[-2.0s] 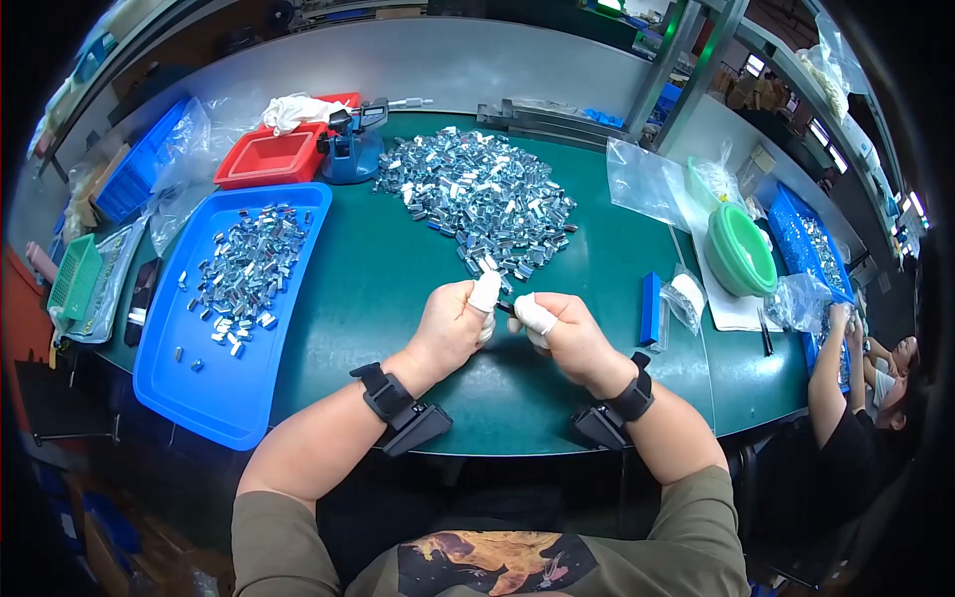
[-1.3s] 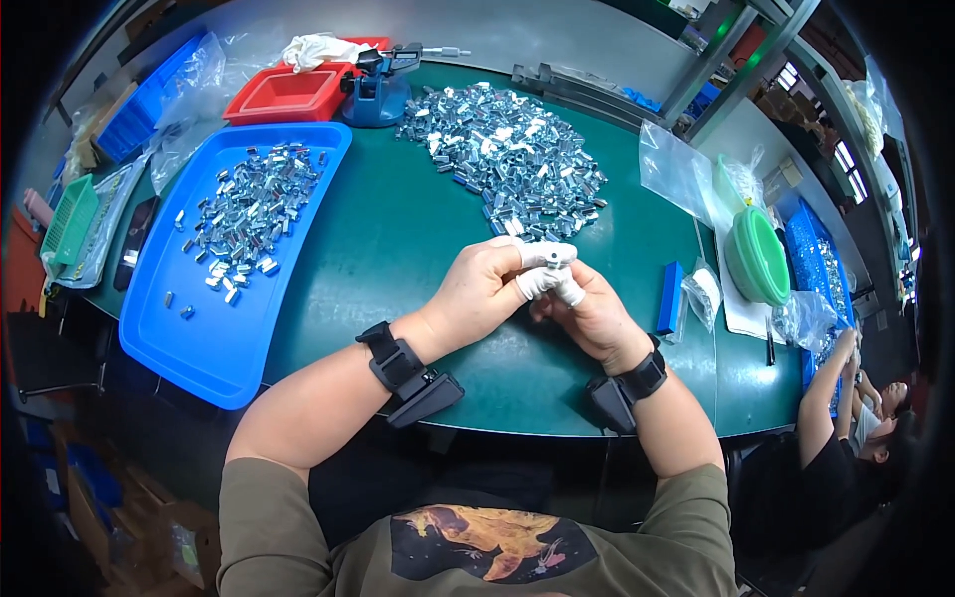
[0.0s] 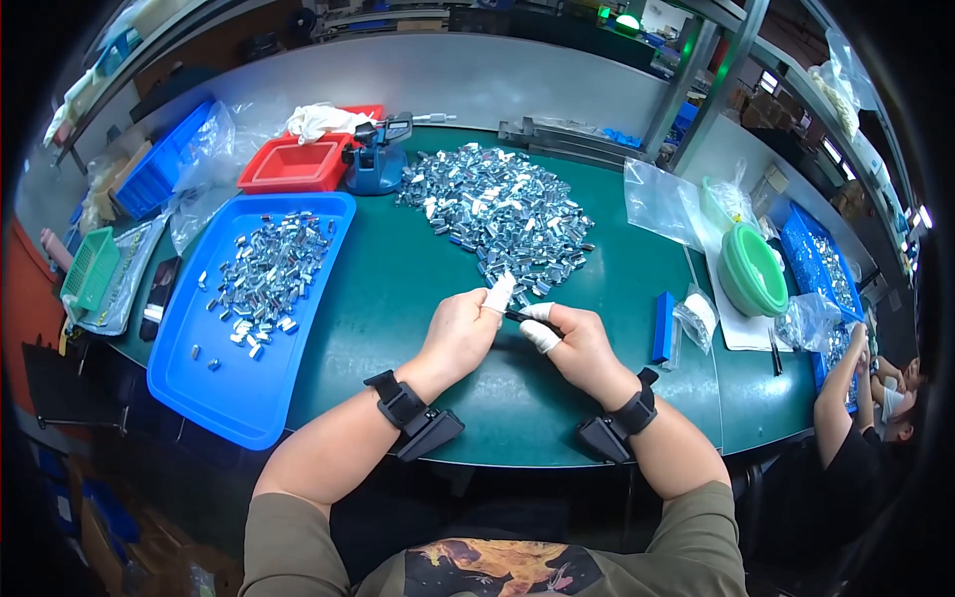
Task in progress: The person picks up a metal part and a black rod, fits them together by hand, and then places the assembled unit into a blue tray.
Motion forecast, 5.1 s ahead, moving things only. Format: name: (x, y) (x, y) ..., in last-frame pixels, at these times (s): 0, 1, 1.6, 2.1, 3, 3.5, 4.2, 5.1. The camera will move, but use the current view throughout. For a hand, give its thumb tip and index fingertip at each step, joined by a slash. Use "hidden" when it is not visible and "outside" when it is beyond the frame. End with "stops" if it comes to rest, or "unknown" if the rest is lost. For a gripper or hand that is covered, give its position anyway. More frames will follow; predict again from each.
black rod tool: (515, 315) (520, 307) (543, 314) (536, 324) (524, 299) (533, 290) (531, 290) (541, 279)
small silver metal part: (501, 309) (507, 294) (529, 294) (524, 308) (511, 278) (513, 269) (508, 266) hidden
left hand: (505, 292)/(491, 321) (501, 279)/(508, 299) (528, 308)/(536, 296) (526, 300)/(545, 291) (499, 273)/(516, 258) (472, 255)/(496, 240) (495, 266)/(505, 249) (374, 217)/(384, 219)
right hand: (529, 325)/(528, 318) (535, 312)/(524, 334) (523, 328)/(516, 321) (515, 338)/(507, 319) (532, 312)/(523, 319) (543, 304)/(538, 299) (535, 308)/(530, 303) (548, 293)/(546, 293)

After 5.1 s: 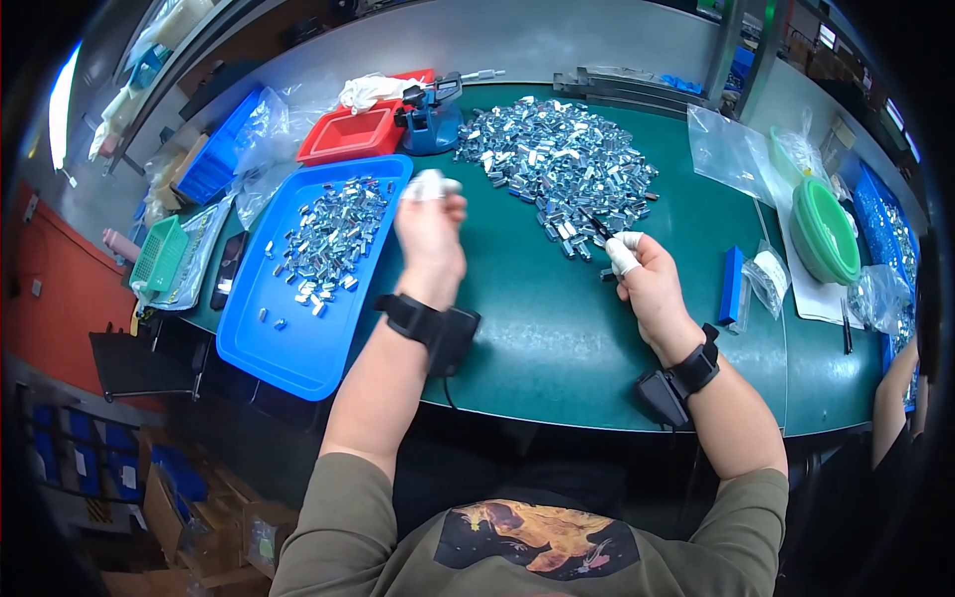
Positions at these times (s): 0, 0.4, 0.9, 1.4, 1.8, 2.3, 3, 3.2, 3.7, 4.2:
black rod tool: (601, 230) (603, 227) (591, 229) (584, 241) (584, 243) (585, 245) (574, 252) (583, 250) (572, 243) (581, 245)
small silver metal part: hidden hidden (556, 211) (559, 230) (559, 236) (566, 240) (553, 243) (558, 239) (546, 232) (545, 233)
left hand: (429, 175)/(439, 176) (440, 177)/(437, 159) (552, 231)/(552, 215) (553, 233)/(558, 217) (554, 243)/(559, 224) (558, 249)/(562, 227) (548, 252)/(551, 231) (552, 249)/(554, 228) (544, 238)/(544, 220) (543, 235)/(542, 217)
right hand: (608, 245)/(608, 245) (606, 238)/(604, 239) (600, 247)/(599, 243) (599, 260)/(599, 248) (601, 256)/(602, 248) (599, 250)/(599, 256) (592, 247)/(588, 265) (600, 240)/(593, 261) (588, 243)/(585, 265) (596, 242)/(591, 256)

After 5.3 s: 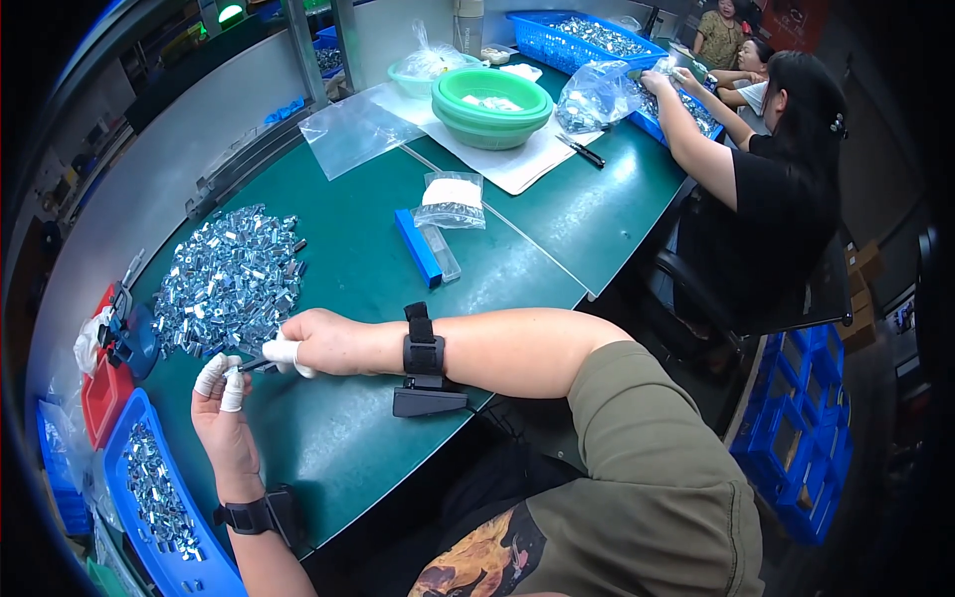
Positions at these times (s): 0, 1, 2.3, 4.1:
left hand: (232, 377)/(221, 357) (234, 378)/(224, 359) (232, 367)/(254, 386) (262, 363)/(271, 375)

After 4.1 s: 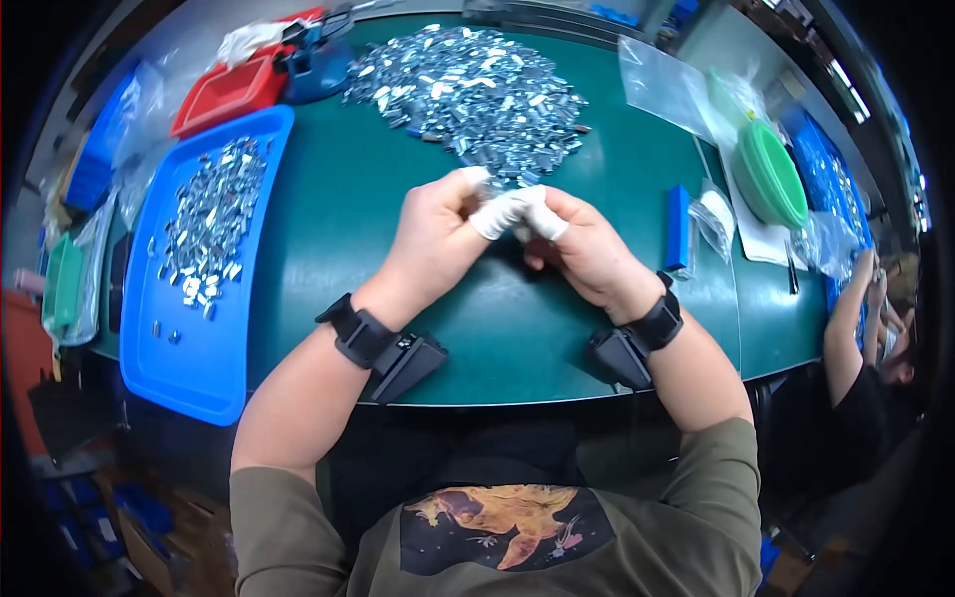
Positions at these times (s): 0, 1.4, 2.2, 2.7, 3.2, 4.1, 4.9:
black rod tool: hidden hidden (510, 207) (508, 204) (506, 203) (494, 200) (515, 172)
small silver metal part: (489, 191) (516, 193) (486, 185) (492, 189) (495, 184) (478, 185) (488, 153)
left hand: (512, 195)/(498, 211) (533, 217)/(508, 219) (480, 167)/(502, 186) (485, 182)/(503, 168) (482, 167)/(505, 161) (473, 161)/(494, 154) (425, 140)/(466, 129)
right hand: (526, 205)/(507, 210) (534, 214)/(513, 220) (534, 195)/(516, 231) (526, 207)/(506, 241) (527, 204)/(507, 239) (517, 212)/(500, 219) (539, 191)/(533, 180)

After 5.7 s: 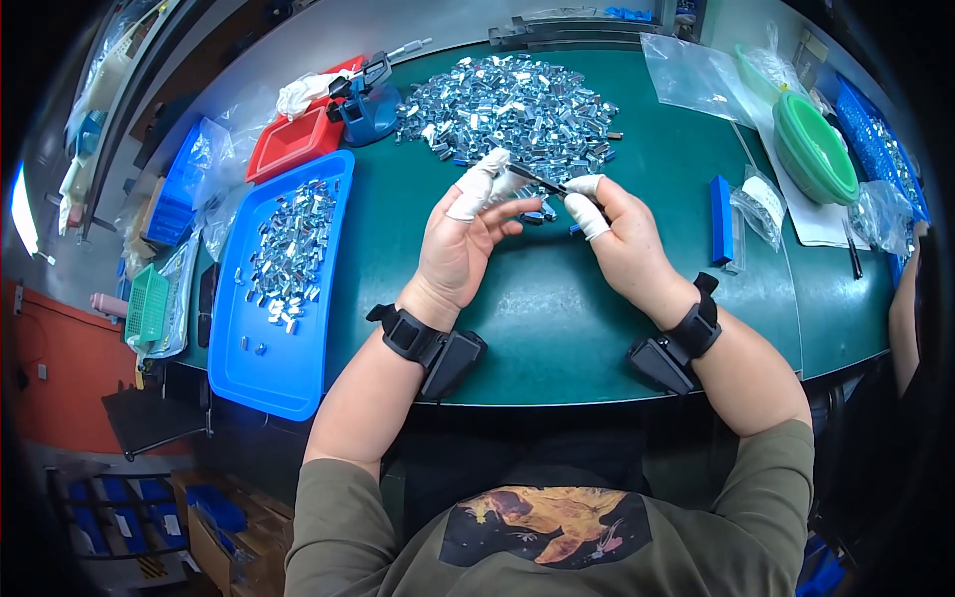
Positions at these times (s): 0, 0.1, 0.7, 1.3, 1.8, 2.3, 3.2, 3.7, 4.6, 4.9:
small silver metal part: (516, 170) (513, 177) (489, 176) hidden hidden hidden hidden hidden hidden hidden
small silver metal part: hidden hidden hidden hidden (500, 164) (521, 182) stops
left hand: (476, 176)/(502, 154) (480, 174)/(498, 149) (475, 169)/(482, 168) (394, 152)/(387, 134) (488, 171)/(497, 162) (507, 180)/(515, 162) (522, 190)/(527, 159) (514, 185)/(516, 156) stops
right hand: (568, 206)/(565, 198) (571, 205)/(568, 197) (568, 201)/(561, 210) (571, 191)/(562, 197) (562, 208)/(558, 201) (568, 212)/(563, 208) (571, 195)/(567, 210) (580, 197)/(575, 217) (574, 186)/(566, 209) (567, 198)/(565, 218)

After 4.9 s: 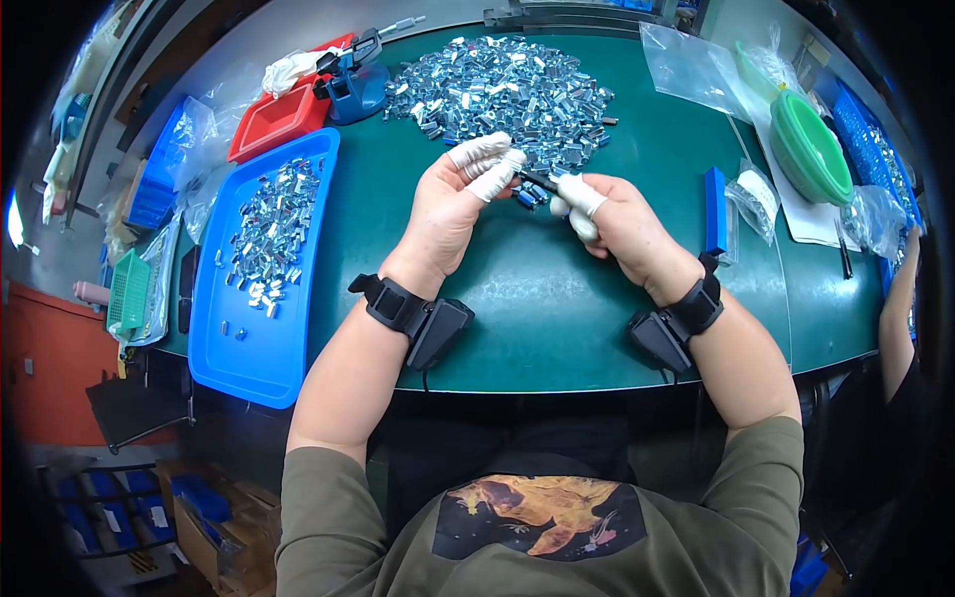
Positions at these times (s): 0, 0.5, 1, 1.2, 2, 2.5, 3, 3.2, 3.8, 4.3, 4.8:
small silver metal part: (519, 170) (520, 173) (518, 171) (523, 173) (520, 179) (517, 181) (525, 180) (528, 186) (561, 181) (559, 184) (541, 188)
left hand: (507, 171)/(505, 141) (507, 171)/(504, 144) (507, 174)/(509, 149) (511, 174)/(513, 150) (510, 176)/(510, 155) (508, 163)/(523, 196) (518, 167)/(533, 190) (527, 176)/(534, 189) (557, 202)/(563, 171) (557, 206)/(567, 172) (537, 178)/(535, 192)
right hand: (562, 182)/(558, 202) (556, 196)/(553, 215) (561, 177)/(555, 209) (558, 180)/(553, 212) (558, 193)/(554, 206) (555, 207)/(555, 196) (565, 192)/(555, 208) (573, 183)/(565, 219) (573, 195)/(551, 203) (575, 195)/(553, 209) (565, 198)/(559, 205)

